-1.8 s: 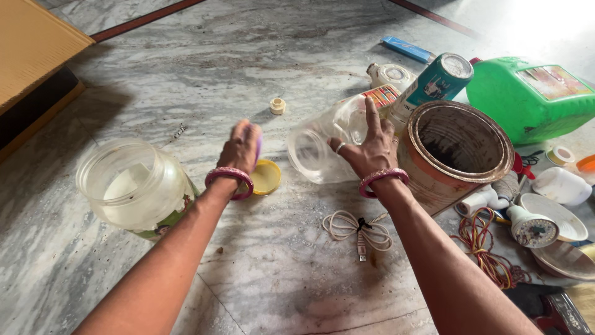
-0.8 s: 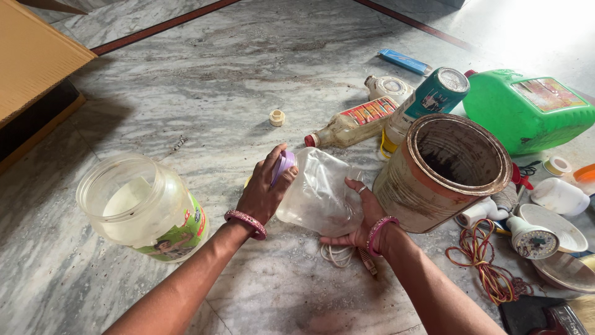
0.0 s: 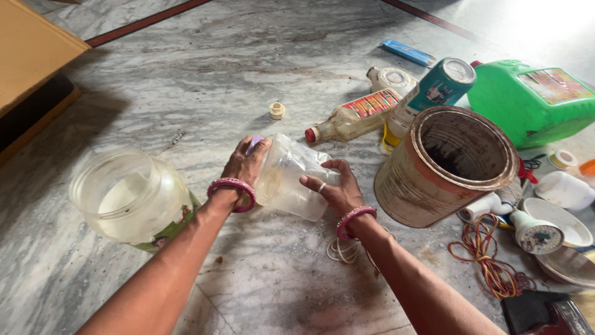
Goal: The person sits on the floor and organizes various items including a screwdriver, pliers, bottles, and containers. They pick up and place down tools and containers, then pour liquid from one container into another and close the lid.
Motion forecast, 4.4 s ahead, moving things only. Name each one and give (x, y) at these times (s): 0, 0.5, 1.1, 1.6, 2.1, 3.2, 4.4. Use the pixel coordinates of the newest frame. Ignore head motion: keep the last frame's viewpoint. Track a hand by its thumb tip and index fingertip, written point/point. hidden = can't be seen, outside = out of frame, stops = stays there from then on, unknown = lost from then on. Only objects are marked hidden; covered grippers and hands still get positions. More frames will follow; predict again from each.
clear square plastic jar: (294, 179) (296, 175) (296, 176) (302, 187) (294, 194) (297, 190) (303, 192)
purple screw lid: (253, 149) (249, 176) (262, 144) (279, 146) (267, 153) (277, 153) (284, 164)
left hand: (266, 140)/(260, 139) (261, 142)/(258, 164) (280, 139)/(262, 131) (296, 148)/(283, 129) (282, 153)/(269, 154) (295, 155)/(289, 139) (300, 175)/(301, 139)
right hand: (303, 180)/(325, 165) (301, 185)/(329, 159) (313, 187)/(332, 173) (286, 193)/(308, 126) (278, 210)/(293, 142) (281, 201)/(307, 131) (291, 205)/(311, 135)

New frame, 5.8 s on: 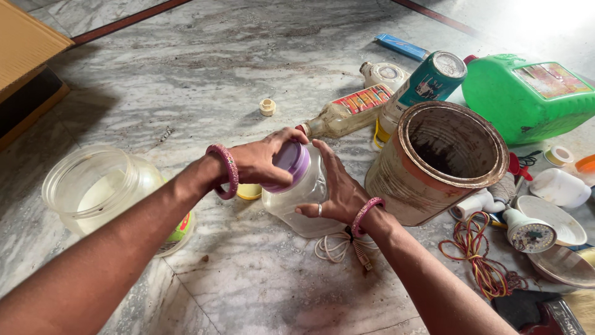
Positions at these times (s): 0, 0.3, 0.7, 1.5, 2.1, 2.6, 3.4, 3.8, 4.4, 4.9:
clear square plastic jar: (302, 193) (301, 193) (301, 193) (302, 199) (248, 258) outside outside outside outside outside
purple screw lid: (287, 166) (283, 162) (284, 161) (294, 163) (236, 229) (146, 329) outside outside outside outside
left hand: (299, 181)/(301, 140) (306, 164)/(287, 142) (304, 163)/(295, 141) (297, 198)/(302, 141) (252, 266)/(235, 185) outside/(134, 270) outside outside outside outside
right hand: (297, 212)/(317, 141) (294, 210)/(314, 140) (294, 211)/(315, 139) (302, 217)/(325, 145) (255, 293)/(272, 198) outside/(191, 271) outside outside outside outside

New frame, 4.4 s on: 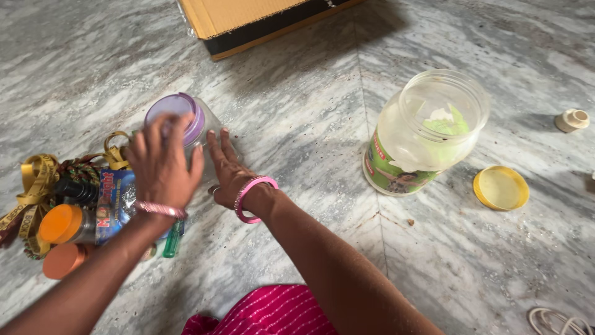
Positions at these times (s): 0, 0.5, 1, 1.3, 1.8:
clear square plastic jar: (193, 138) (166, 148) stops
purple screw lid: (175, 120) (142, 127) stops
left hand: (199, 151)/(186, 116) (211, 218)/(210, 183) (210, 226)/(197, 186) (209, 224)/(197, 186) (320, 184)/(322, 154)
right hand: (216, 193)/(214, 130) (218, 213)/(226, 153) (213, 206)/(200, 147) (209, 208)/(205, 156) (323, 176)/(333, 145)

